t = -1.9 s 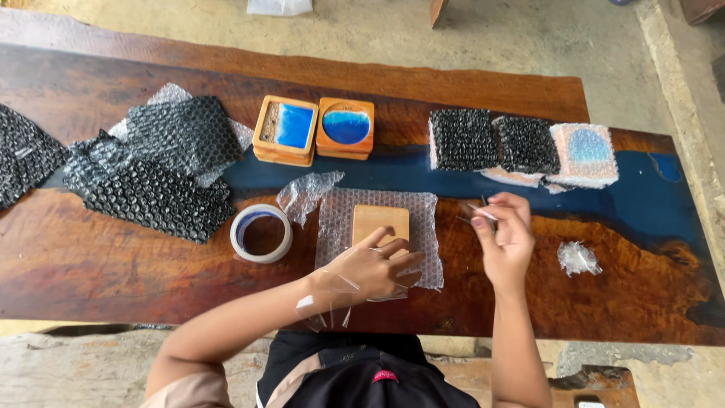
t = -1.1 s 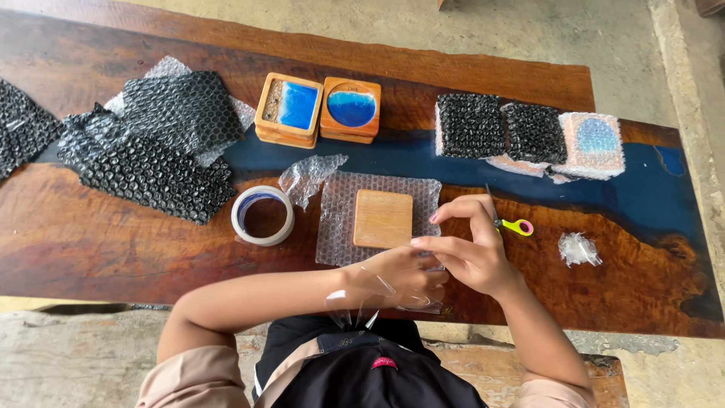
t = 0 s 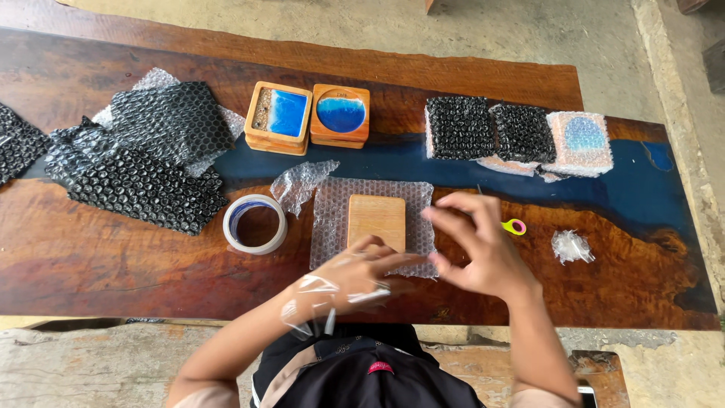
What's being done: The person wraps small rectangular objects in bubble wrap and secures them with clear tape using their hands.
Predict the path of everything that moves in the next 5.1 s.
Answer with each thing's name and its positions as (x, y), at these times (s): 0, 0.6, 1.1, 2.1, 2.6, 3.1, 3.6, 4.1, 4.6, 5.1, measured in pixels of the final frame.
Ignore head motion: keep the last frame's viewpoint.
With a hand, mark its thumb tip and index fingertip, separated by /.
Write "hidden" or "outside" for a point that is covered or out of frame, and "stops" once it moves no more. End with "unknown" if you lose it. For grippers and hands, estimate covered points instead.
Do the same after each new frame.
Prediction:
black bubble wrap sheet: (170, 122) (170, 122) (162, 127) (467, 200) (494, 225) stops
clear bubble wrap sheet: (373, 227) (373, 227) (373, 227) (373, 227) (373, 227) (392, 223) (380, 221) (379, 223) (394, 224) (396, 223)
square wooden coaster: (376, 223) (376, 223) (376, 223) (376, 223) (376, 223) (393, 221) stops
left hand: (403, 287)/(410, 285) (325, 264)/(327, 253) (253, 280)/(255, 264) (344, 272)/(351, 264) (369, 256)/(374, 244) (385, 251)/(391, 241) (386, 249)/(391, 241) (342, 227)/(338, 204) (385, 226)/(385, 214) (386, 225)/(390, 215)
right hand: (433, 255)/(425, 212) (341, 240)/(328, 230) (214, 159)/(208, 158) (494, 221)/(502, 210) (458, 224)/(464, 225) (447, 222)/(449, 227) (412, 219)/(415, 221) (402, 230)/(406, 209) (411, 231)/(411, 206) (413, 231)/(409, 208)

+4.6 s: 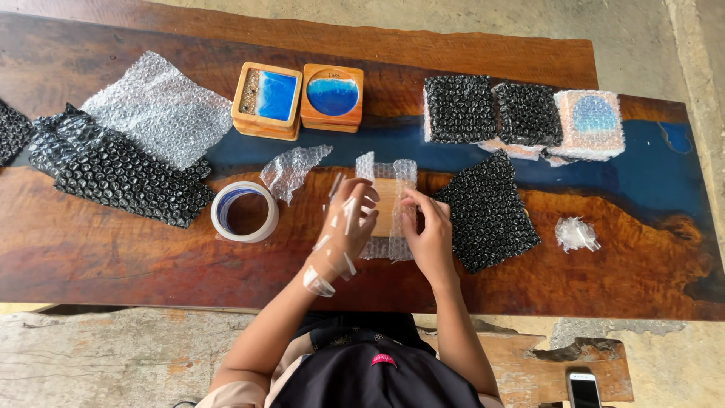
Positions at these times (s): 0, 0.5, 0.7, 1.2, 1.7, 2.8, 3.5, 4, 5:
left hand: (377, 212)/(377, 199) (379, 210)/(383, 200) (373, 230)/(376, 206) (366, 225)/(380, 220) (372, 219)/(393, 216) (373, 220)/(395, 218) (373, 221)/(399, 216) (374, 224)/(402, 215) (370, 216)/(396, 213)
right hand: (405, 217)/(404, 191) (407, 217)/(403, 193) (405, 215)/(401, 195) (405, 219)/(404, 206) (414, 220)/(407, 209) (397, 259)/(398, 243) (404, 247)/(384, 243) (391, 248)/(375, 240) (386, 236)/(385, 237)

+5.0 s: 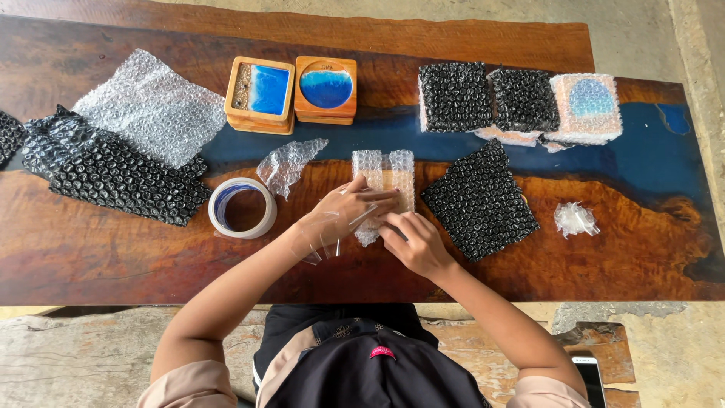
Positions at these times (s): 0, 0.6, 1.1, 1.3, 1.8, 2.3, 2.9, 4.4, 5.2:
black bubble wrap sheet: (479, 201) (479, 201) (479, 201) (479, 201) (490, 193) (509, 166) (500, 196) (383, 199) (383, 202)
left hand: (366, 209)/(392, 206) (374, 215)/(377, 211) (387, 222)/(392, 206) (376, 214)/(393, 208) (384, 216)/(397, 210) (375, 226)/(386, 206) (365, 228)/(367, 211) (374, 243)/(377, 205) (367, 239)/(385, 199)
right hand: (382, 229)/(381, 230) (382, 223)/(391, 219) (386, 239)/(391, 226) (383, 249)/(387, 246) (452, 217)/(455, 212) (513, 222)/(519, 217) (516, 215)/(540, 212) (381, 234)/(384, 193) (380, 252)/(389, 193)

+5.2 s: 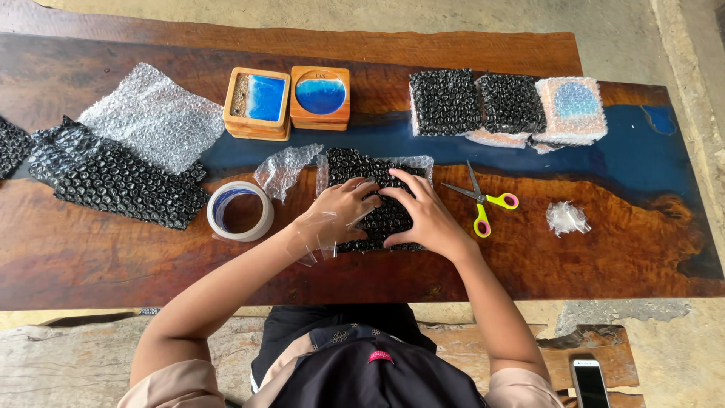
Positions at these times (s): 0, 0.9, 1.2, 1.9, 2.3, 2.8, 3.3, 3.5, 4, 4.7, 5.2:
left hand: (363, 239)/(379, 200) (359, 234)/(385, 206) (358, 236)/(381, 216) (359, 232)/(379, 215) (362, 239)/(368, 189) (362, 235)/(385, 188) (361, 237)/(385, 188) (361, 237)/(385, 188) (360, 236)/(382, 192) (368, 222)/(419, 195) (370, 222)/(413, 196)
right hand: (375, 250)/(383, 193) (389, 235)/(394, 223) (402, 226)/(402, 217) (384, 195)/(373, 178) (385, 197)/(374, 172) (430, 203)/(442, 206) (418, 202)/(428, 204) (424, 201)/(434, 188) (400, 208)/(407, 190) (430, 198)/(426, 176) (428, 208)/(434, 207)

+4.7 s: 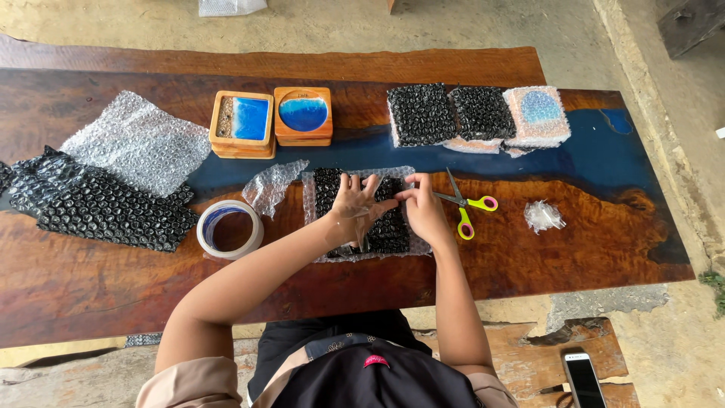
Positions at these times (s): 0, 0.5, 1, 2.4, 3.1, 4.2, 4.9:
black bubble wrap sheet: (365, 213) (363, 213) (361, 213) (351, 215) stops
clear bubble wrap sheet: (362, 214) (361, 213) (357, 212) (349, 215) stops
left hand: (358, 230)/(404, 200) (359, 230)/(398, 203) (359, 217)/(396, 199) (352, 254)/(383, 180) (386, 254)/(394, 180) (373, 252)/(386, 175) (372, 250)/(384, 176)
right hand: (415, 203)/(409, 182) (414, 213)/(419, 211) (404, 209)/(406, 208) (380, 240)/(382, 195) (384, 244)/(384, 199) (397, 207)/(395, 200) (374, 206)/(383, 212)

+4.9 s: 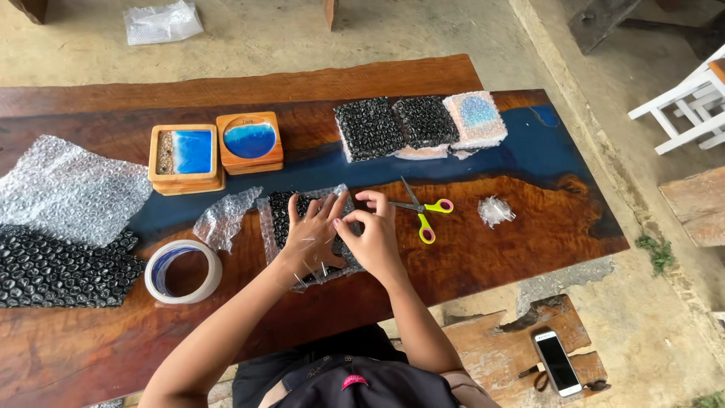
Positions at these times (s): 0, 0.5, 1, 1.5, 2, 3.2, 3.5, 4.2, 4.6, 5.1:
strip of clear tape: (333, 227) (328, 232) (371, 212) (354, 209) (346, 212) hidden hidden hidden hidden hidden
left hand: (341, 267)/(343, 192) (344, 264)/(346, 193) (343, 268)/(338, 188) (344, 269)/(339, 189) (344, 269)/(340, 188) (343, 267)/(339, 189) (340, 266)/(340, 190) (340, 266)/(341, 188) (319, 246)/(304, 192) (285, 243)/(262, 214)
right hand: (336, 224)/(345, 228) (332, 227)/(340, 233) (371, 209)/(371, 208) (353, 217)/(354, 214) (343, 216)/(349, 211) (347, 236)/(344, 217) (343, 236)/(343, 209) (348, 252)/(337, 224) (347, 248)/(334, 221) (330, 236)/(298, 232)

